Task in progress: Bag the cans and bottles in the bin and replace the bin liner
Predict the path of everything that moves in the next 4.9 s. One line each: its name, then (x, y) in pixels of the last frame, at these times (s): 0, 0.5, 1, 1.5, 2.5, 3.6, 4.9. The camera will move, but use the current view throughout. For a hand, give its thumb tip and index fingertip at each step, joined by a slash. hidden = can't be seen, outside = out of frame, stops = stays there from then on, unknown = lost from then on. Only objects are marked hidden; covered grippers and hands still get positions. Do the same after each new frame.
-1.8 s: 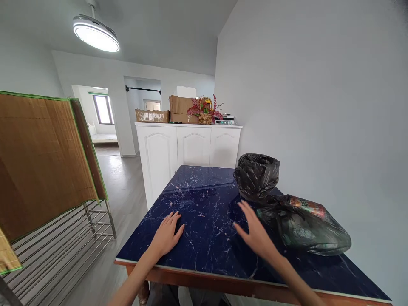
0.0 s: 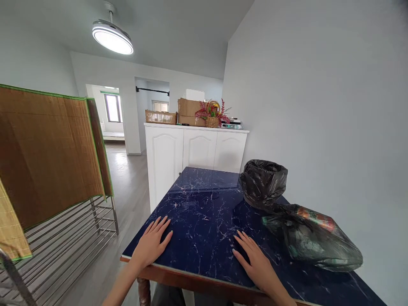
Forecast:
black plastic bag of cans and bottles: (315, 238) (315, 238) (315, 238) (315, 238) (315, 234) (254, 239) (236, 244)
left hand: (172, 234)/(172, 220) (171, 234)/(171, 220) (171, 233)/(172, 219) (171, 231)/(171, 219) (171, 229)/(171, 218) (172, 229)/(171, 219) (199, 225)/(197, 218)
right hand: (232, 250)/(234, 235) (233, 250)/(233, 236) (233, 250)/(233, 236) (234, 250)/(234, 237) (267, 228)/(271, 219) (212, 279)/(203, 266) (277, 243)/(274, 240)

